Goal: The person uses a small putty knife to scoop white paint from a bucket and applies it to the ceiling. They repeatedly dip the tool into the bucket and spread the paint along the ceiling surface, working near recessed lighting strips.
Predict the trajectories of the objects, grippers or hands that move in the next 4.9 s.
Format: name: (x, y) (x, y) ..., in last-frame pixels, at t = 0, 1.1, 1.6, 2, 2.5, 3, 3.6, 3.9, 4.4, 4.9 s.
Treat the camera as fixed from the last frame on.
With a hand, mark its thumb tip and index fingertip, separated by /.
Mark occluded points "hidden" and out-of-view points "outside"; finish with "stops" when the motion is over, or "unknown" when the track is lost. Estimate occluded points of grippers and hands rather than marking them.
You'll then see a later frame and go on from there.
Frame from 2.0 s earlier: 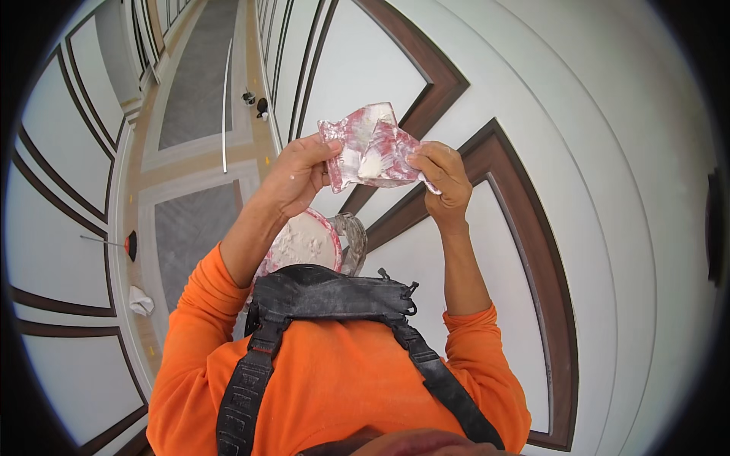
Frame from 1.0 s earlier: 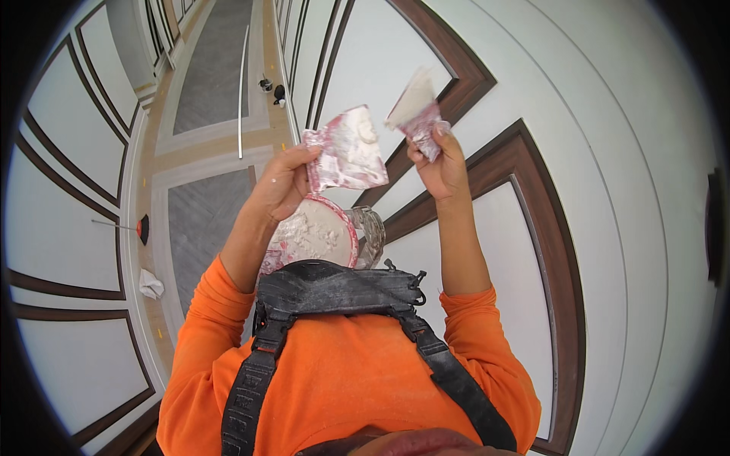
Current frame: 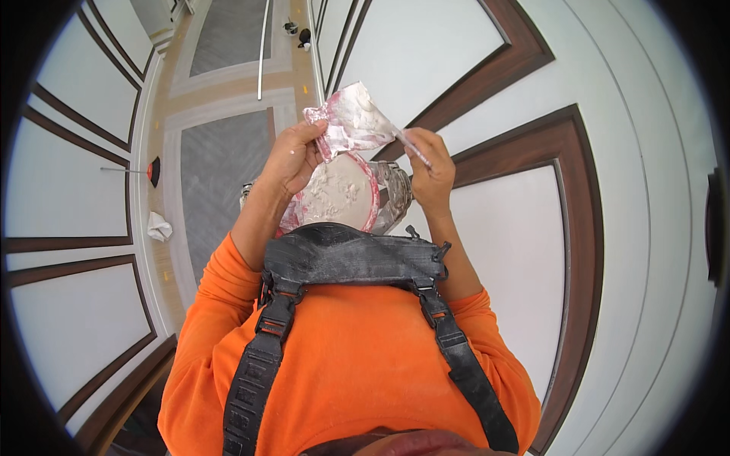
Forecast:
narrow red putty knife: (403, 139) (384, 144) (361, 140) (361, 145) (362, 137) (368, 121) (393, 112) (444, 111) (446, 119) hidden
wide red putty knife with yellow patch: (351, 122) (284, 131) (284, 140) (285, 140) (284, 141) (288, 131) (351, 107) (368, 85) (415, 82) (375, 97)
left hand: (322, 122)/(334, 120) (265, 130)/(276, 130) (268, 140)/(279, 140) (268, 140)/(278, 140) (266, 139)/(276, 140) (269, 129)/(279, 129) (329, 103)/(342, 101) (340, 82)/(352, 76) (366, 93)/(386, 82) (349, 97)/(360, 92)
right hand: (409, 149)/(406, 135) (387, 131)/(393, 132) (372, 138)/(366, 136) (377, 141)/(368, 138) (374, 131)/(368, 128) (381, 124)/(376, 117) (416, 141)/(408, 121) (445, 133)/(448, 123) (454, 143)/(450, 129) unknown

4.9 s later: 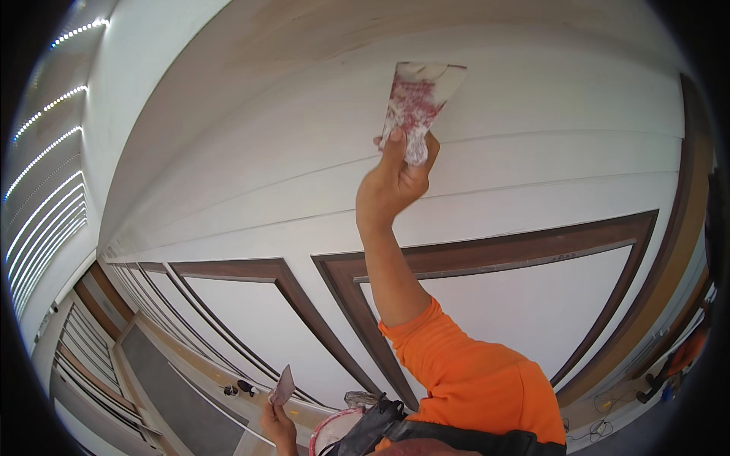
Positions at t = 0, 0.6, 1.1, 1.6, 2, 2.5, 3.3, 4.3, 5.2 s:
narrow red putty knife: (417, 105) (414, 70) (357, 66) (299, 162) (282, 243) (250, 333) (225, 374) (232, 382) (232, 369)
wide red putty knife with yellow patch: (283, 388) (274, 397) (279, 398) (273, 409) (302, 359) (291, 351) (259, 395) (269, 400) (273, 389)
left hand: (276, 402)/(276, 394) (267, 412)/(266, 408) (272, 413)/(272, 408) (264, 418)/(268, 417) (277, 355)/(287, 334) (263, 359)/(269, 345) (235, 400)/(241, 386) (245, 405)/(248, 393) (248, 395)/(251, 386)
right hand: (396, 132)/(399, 119) (394, 90)/(422, 67) (339, 82)/(368, 54) (311, 186)/(309, 191) (308, 246)/(299, 256) (289, 320)/(272, 312) (364, 162)/(348, 126) (370, 90)/(372, 60) (288, 317)/(277, 301)

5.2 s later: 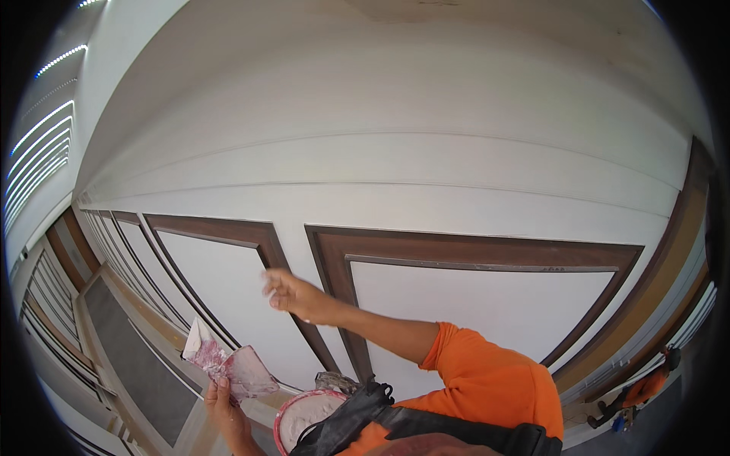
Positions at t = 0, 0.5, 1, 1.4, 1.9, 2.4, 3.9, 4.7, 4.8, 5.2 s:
narrow red putty knife: (205, 350) (183, 317) (182, 303) (182, 320) (191, 322) (200, 325) (177, 384) (201, 383) (193, 390) (190, 395)
wide red putty knife with yellow patch: (249, 374) (233, 328) (240, 307) (283, 293) (285, 327) (256, 348) (230, 352) (304, 161) (399, 113) (585, 67)
left hand: (222, 380)/(224, 370) (204, 337)/(206, 324) (214, 320)/(222, 310) (210, 337)/(209, 332) (204, 348)/(183, 345) (216, 348)/(207, 342) (195, 381)/(200, 381) (185, 397)/(196, 399) (179, 398)/(187, 397) (188, 405)/(194, 402)
right hand: (272, 297)/(261, 279) (285, 320)/(265, 315) (274, 338)/(262, 329) (307, 302)/(299, 289) (301, 315)/(289, 317) (276, 341)/(261, 341) (247, 344)/(237, 345) (310, 192)/(314, 174) (380, 141)/(370, 151) (568, 57)/(604, 68)

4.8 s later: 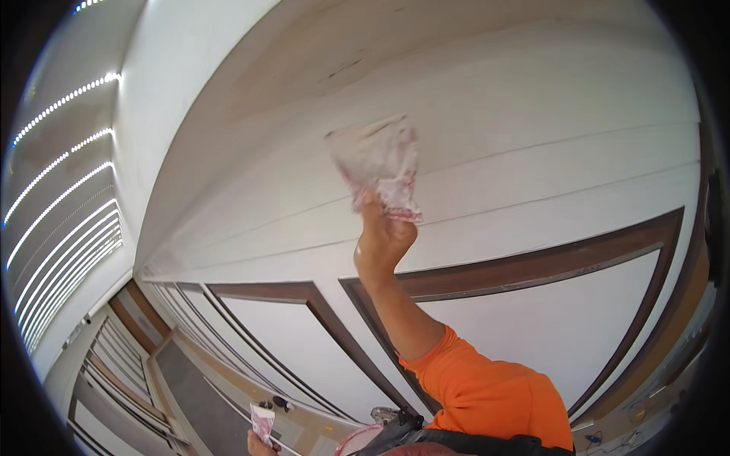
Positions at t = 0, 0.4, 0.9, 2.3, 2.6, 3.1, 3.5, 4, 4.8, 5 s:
narrow red putty knife: (262, 422) (258, 425) (261, 425) (262, 442) (263, 431) (271, 449) (277, 438) (270, 449) (264, 394) (267, 396)
wide red putty knife with yellow patch: (376, 166) (521, 40) (527, 34) (540, 35) (421, 83) (559, 35) (331, 108) (246, 143) (290, 380) (294, 379)
left hand: (248, 428)/(256, 428) (255, 433)/(261, 431) (261, 433)/(265, 434) (249, 435)/(260, 435) (249, 434)/(259, 434) (251, 443)/(261, 443) (258, 448)/(268, 447) outside/(267, 455) (267, 406)/(266, 399) (268, 406)/(267, 398)
right hand: (367, 196)/(359, 207) (499, 41)/(542, 28) (512, 32)/(543, 12) (513, 50)/(528, 36) (422, 94)/(434, 66) (536, 49)/(549, 35) (332, 124)/(345, 85) (238, 173)/(266, 129) (301, 376)/(287, 369) (306, 375)/(293, 370)

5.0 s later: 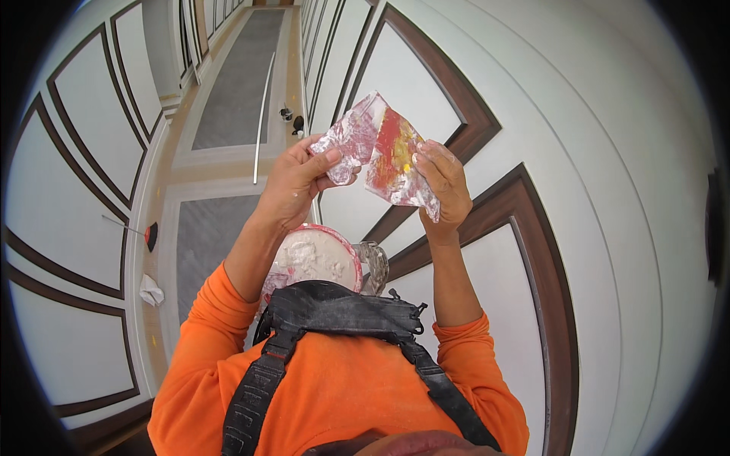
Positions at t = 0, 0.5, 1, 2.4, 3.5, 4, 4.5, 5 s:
narrow red putty knife: (350, 138) (367, 156) (315, 143) (311, 152) (296, 163) (286, 162) (267, 163) (270, 160)
wide red putty knife with yellow patch: (400, 163) (416, 150) (406, 158) (371, 186) (389, 162) (703, 272) (710, 223) (704, 205)
left hand: (340, 150)/(343, 137) (340, 165)/(346, 153) (292, 156)/(296, 149) (300, 176)/(295, 159) (269, 176)/(278, 165) (284, 170)/(288, 158) (258, 175)/(261, 163) (254, 175)/(257, 162)
right hand: (411, 174)/(417, 158) (426, 170)/(421, 147) (436, 157)/(411, 170) (384, 195)/(378, 177) (413, 185)/(400, 164) (691, 261)/(699, 262) unknown

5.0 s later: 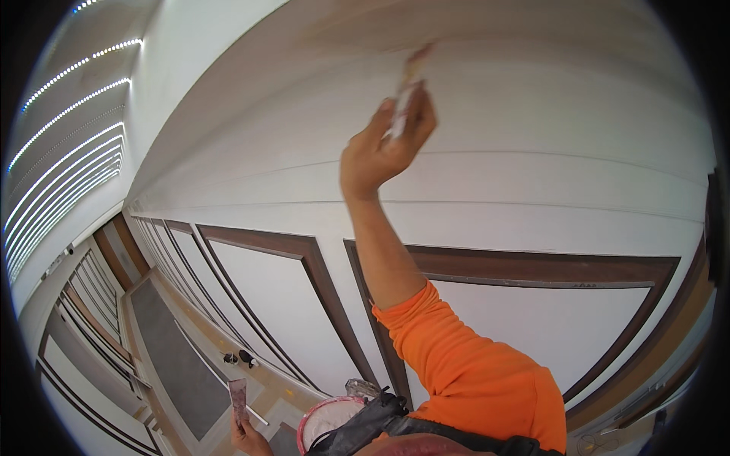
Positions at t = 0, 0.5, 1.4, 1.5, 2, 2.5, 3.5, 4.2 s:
narrow red putty knife: (238, 399) (234, 404) (243, 413) (247, 402) (256, 406) (262, 409) (268, 358) (236, 395)
wide red putty knife with yellow patch: (408, 89) (373, 99) (387, 61) (337, 60) (402, 75) (392, 89) (476, 63) (637, 95)
left hand: (240, 416)/(233, 407) (239, 422)/(231, 414) (248, 425)/(240, 419) (252, 418)/(245, 411) (260, 423)/(256, 416) (265, 424)/(261, 418) (261, 367)/(256, 358) (244, 388)/(238, 380)
right hand: (376, 102)/(400, 78) (355, 107)/(358, 100) (362, 73)/(366, 70) (306, 95)/(332, 68) (379, 76)/(384, 74) (371, 95)/(374, 93) (474, 92)/(511, 58) (595, 86)/(609, 78)

